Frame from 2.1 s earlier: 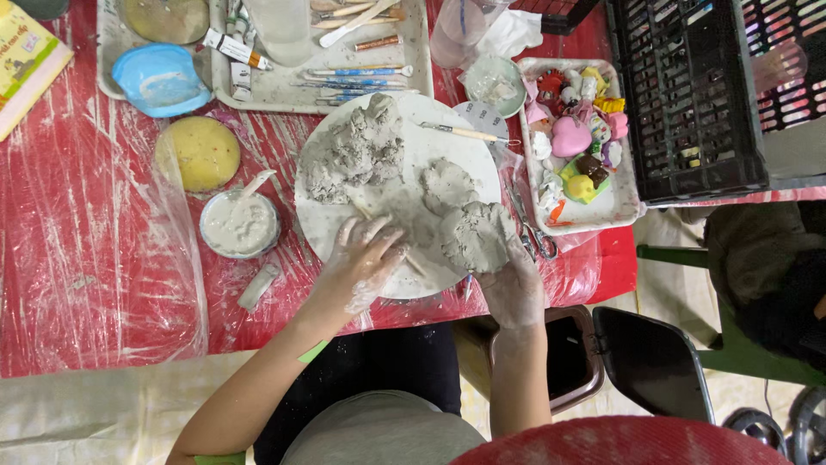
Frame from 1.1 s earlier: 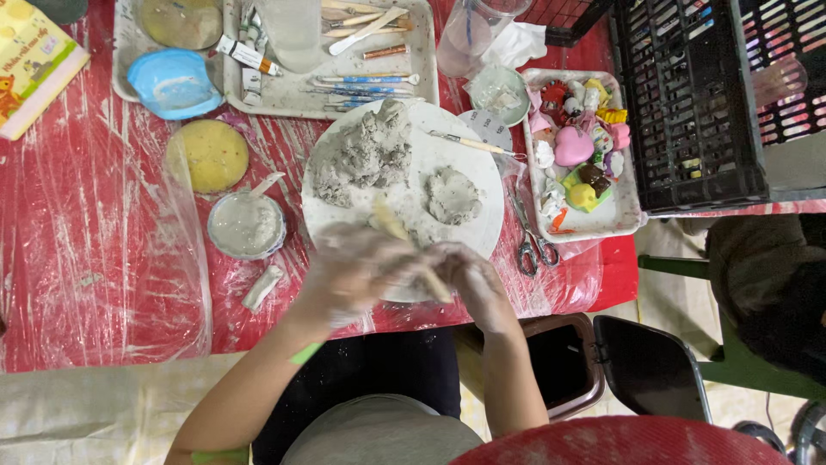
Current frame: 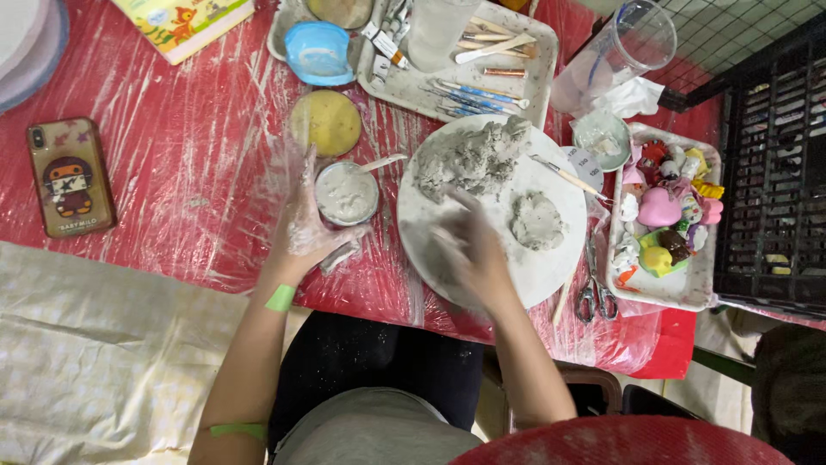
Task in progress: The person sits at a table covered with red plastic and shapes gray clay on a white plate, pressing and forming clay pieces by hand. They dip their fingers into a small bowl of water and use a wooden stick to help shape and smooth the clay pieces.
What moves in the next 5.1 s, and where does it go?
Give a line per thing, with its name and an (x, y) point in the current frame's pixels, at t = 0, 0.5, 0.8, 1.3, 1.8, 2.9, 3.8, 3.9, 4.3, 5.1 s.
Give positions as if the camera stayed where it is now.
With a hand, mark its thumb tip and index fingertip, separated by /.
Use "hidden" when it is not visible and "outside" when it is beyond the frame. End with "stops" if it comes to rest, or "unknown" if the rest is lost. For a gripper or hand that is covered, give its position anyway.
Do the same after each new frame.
clay-coated wooden stirring stick: (379, 163) (373, 170) (379, 183) (379, 204) (376, 207) (366, 183) (378, 207) (373, 178) (367, 187) (381, 201)
left hand: (374, 231)/(311, 142) (380, 219)/(320, 137) (381, 219)/(321, 138) (380, 220)/(340, 153) (384, 228)/(344, 157) (384, 224)/(341, 152) stops
right hand: (438, 237)/(452, 193) (386, 187)/(380, 170) (395, 195)/(386, 176) (399, 215)/(378, 193) (397, 212)/(380, 200) (375, 186)/(372, 185) (386, 204)/(361, 201) (404, 183)/(382, 170) (376, 190)/(367, 182) (390, 208)/(381, 187)

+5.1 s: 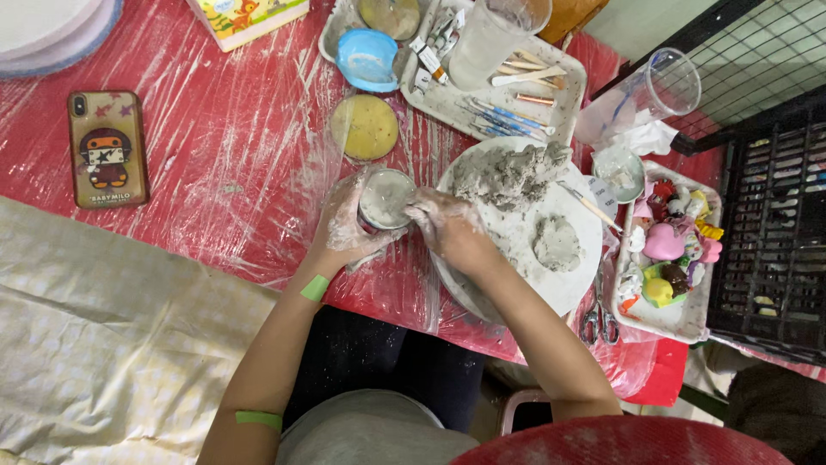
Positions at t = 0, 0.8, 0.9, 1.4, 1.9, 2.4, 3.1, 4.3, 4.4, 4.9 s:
clay-coated wooden stirring stick: (413, 211) (419, 184) (415, 185) (421, 183) (407, 193) (432, 185) (404, 199) (411, 190) (416, 195) (434, 205)
right hand: (412, 217)/(407, 196) (436, 182)/(433, 159) (424, 186)/(415, 160) (439, 179)/(430, 168) (389, 197)/(382, 201) (454, 195)/(444, 174) (403, 204)/(399, 190) (418, 185)/(415, 179) (426, 194)/(418, 184) (458, 210)/(451, 206)

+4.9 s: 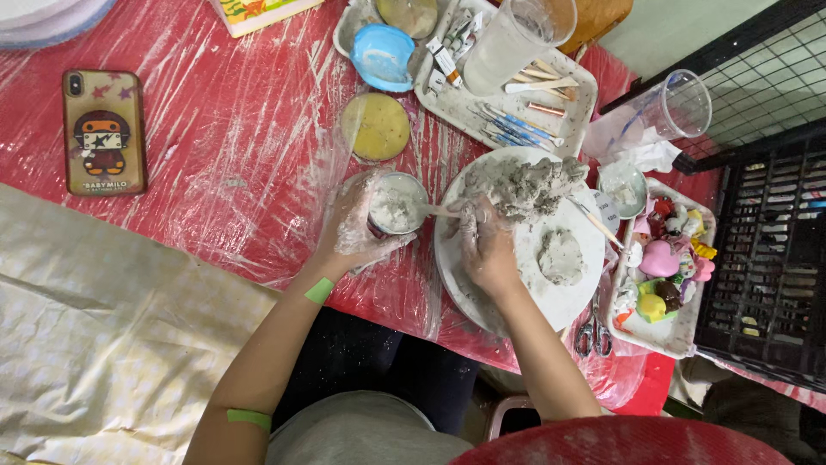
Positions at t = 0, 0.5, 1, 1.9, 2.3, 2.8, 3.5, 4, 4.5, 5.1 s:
clay-coated wooden stirring stick: (439, 211) (436, 216) (433, 204) (434, 205) (431, 207) (437, 205) (429, 211) (408, 222) (417, 215) (408, 203)
left hand: (414, 236)/(388, 163) (415, 237)/(387, 156) (418, 234)/(393, 157) (413, 234)/(387, 157) (418, 248)/(380, 151) (382, 251)/(369, 168) (405, 238)/(382, 153) (406, 241)/(381, 157) (404, 239)/(382, 157) (413, 233)/(389, 152)
right hand: (463, 217)/(456, 213) (457, 215)/(444, 217) (453, 191)/(442, 191) (462, 189)/(446, 194) (455, 196)/(441, 197) (467, 206)/(458, 203) (449, 214)/(441, 210) (418, 226)/(414, 211) (418, 218)/(416, 211) (412, 169)/(413, 157)

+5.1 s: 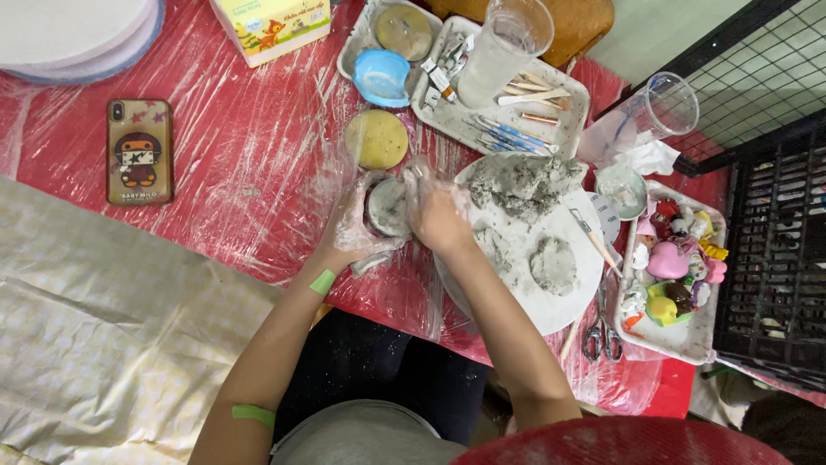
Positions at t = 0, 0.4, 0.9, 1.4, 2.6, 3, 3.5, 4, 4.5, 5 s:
clay-coated wooden stirring stick: (412, 211) (406, 202) (415, 217) (425, 233) (421, 211) (410, 212) (417, 210) (411, 216) (435, 197) (422, 208)
left hand: (415, 238)/(390, 162) (413, 238)/(389, 165) (418, 237)/(399, 166) (415, 241)/(392, 166) (416, 246)/(394, 172) (416, 248)/(395, 174) (414, 246)/(393, 176) stops
right hand: (412, 178)/(414, 168) (404, 195)/(409, 177) (396, 214)/(387, 207) (436, 242)/(421, 226) (435, 204)/(430, 199) (401, 220)/(402, 193) (420, 215)/(414, 199) (408, 231)/(408, 192) (456, 195)/(447, 186) (424, 220)/(421, 210)

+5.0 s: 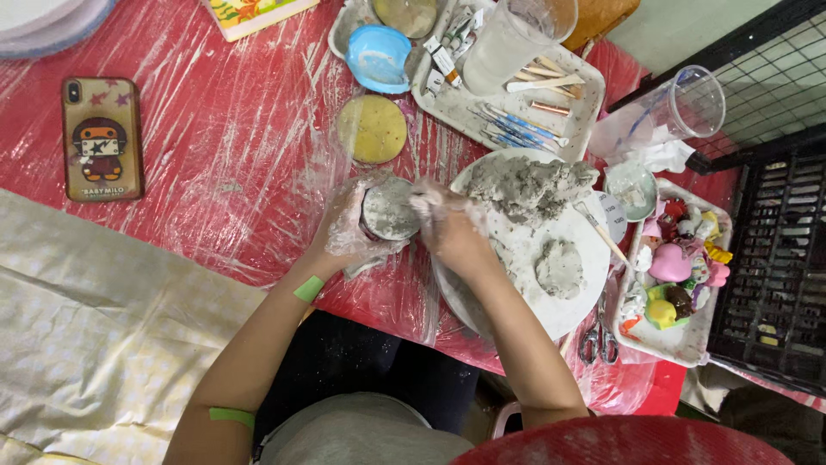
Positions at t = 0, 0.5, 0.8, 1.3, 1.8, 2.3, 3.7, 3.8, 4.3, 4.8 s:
small round cup of clay slip: (390, 209) (392, 211) (395, 211) (394, 213) (398, 212) (398, 213) (399, 214) (400, 213) (408, 221) (408, 221)
clay-coated wooden stirring stick: (418, 198) (418, 189) (429, 193) (424, 200) (427, 204) (430, 199) (441, 202) (434, 194) (430, 187) (590, 291)
left hand: (411, 242)/(386, 171) (413, 239)/(391, 167) (413, 240)/(390, 163) (410, 242)/(389, 167) (411, 243)/(390, 173) (411, 246)/(392, 171) (407, 246)/(395, 175) (406, 244)/(394, 175) (388, 254)/(381, 167) (462, 242)/(486, 183)
right hand: (420, 211)/(416, 199) (424, 195)/(426, 176) (448, 207)/(449, 165) (436, 218)/(421, 191) (445, 218)/(445, 187) (449, 207)/(445, 191) (451, 193)/(446, 187) (451, 191)/(446, 182) (450, 182)/(444, 172) (628, 312)/(598, 291)

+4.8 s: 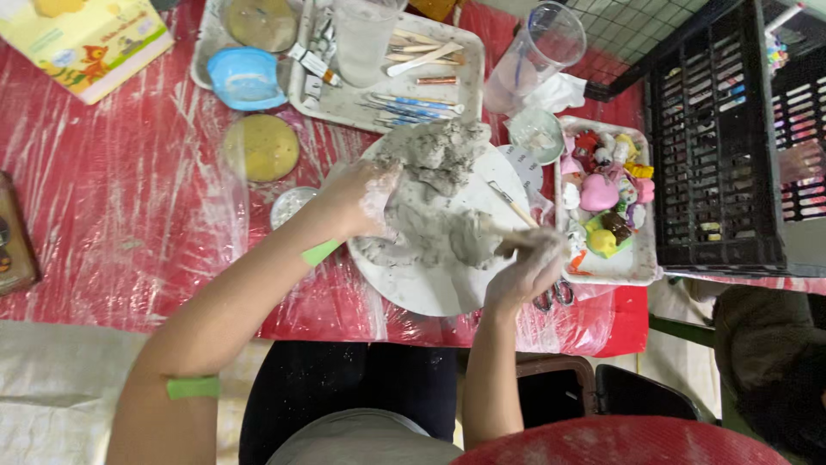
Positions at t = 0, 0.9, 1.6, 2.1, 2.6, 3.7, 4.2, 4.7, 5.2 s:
larger flattened gray clay piece: (400, 235) (400, 235) (392, 245) (401, 250) (400, 253) stops
clay-coated wooden stirring stick: (507, 234) (513, 237) (428, 258) (505, 268) (493, 218) (492, 209) stops
left hand: (394, 228)/(398, 165) (373, 223)/(373, 201) (398, 272)/(373, 212) (398, 280)/(377, 227) (399, 286)/(380, 234) (299, 213)/(284, 180) (301, 211)/(284, 176) (307, 213)/(291, 177) (323, 214)/(314, 180)
right hand: (555, 243)/(527, 233) (556, 237)/(546, 235) (438, 280)/(429, 265) (512, 285)/(518, 273) (506, 248)/(511, 231) (439, 77)/(440, 75) (407, 85)/(407, 80) (439, 37)/(418, 20) (445, 49)/(436, 37)

